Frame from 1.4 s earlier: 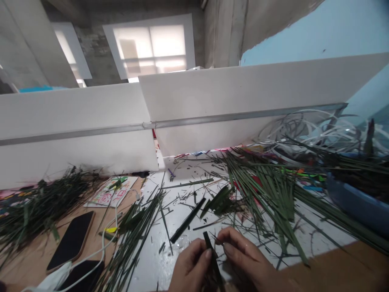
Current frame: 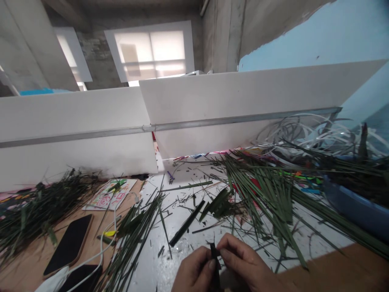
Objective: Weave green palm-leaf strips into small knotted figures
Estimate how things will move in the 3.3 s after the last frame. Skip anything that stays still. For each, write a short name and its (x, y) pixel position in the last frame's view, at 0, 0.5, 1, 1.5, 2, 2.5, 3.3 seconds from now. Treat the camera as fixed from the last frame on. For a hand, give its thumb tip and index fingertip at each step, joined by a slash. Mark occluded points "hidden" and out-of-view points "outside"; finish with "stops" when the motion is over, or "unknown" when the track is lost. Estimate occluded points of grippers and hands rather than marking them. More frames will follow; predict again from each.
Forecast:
folded dark green palm-leaf strip: (215, 264) (213, 264) (150, 214) hidden hidden hidden hidden
short green palm-leaf piece: (218, 200) (218, 200) (218, 200) (218, 200) (218, 200) (220, 198) (223, 214)
left hand: (217, 258)/(214, 275) (214, 257)/(210, 270) (152, 218)/(157, 211) (165, 216)/(168, 206) (203, 210)/(203, 209) (212, 208)/(212, 207) (225, 229)/(217, 234)
right hand: (222, 249)/(222, 259) (224, 240)/(221, 250) (229, 239)/(222, 238) (233, 224)/(226, 227) (230, 228)/(223, 232) (230, 246)/(221, 245) (231, 219)/(228, 218)

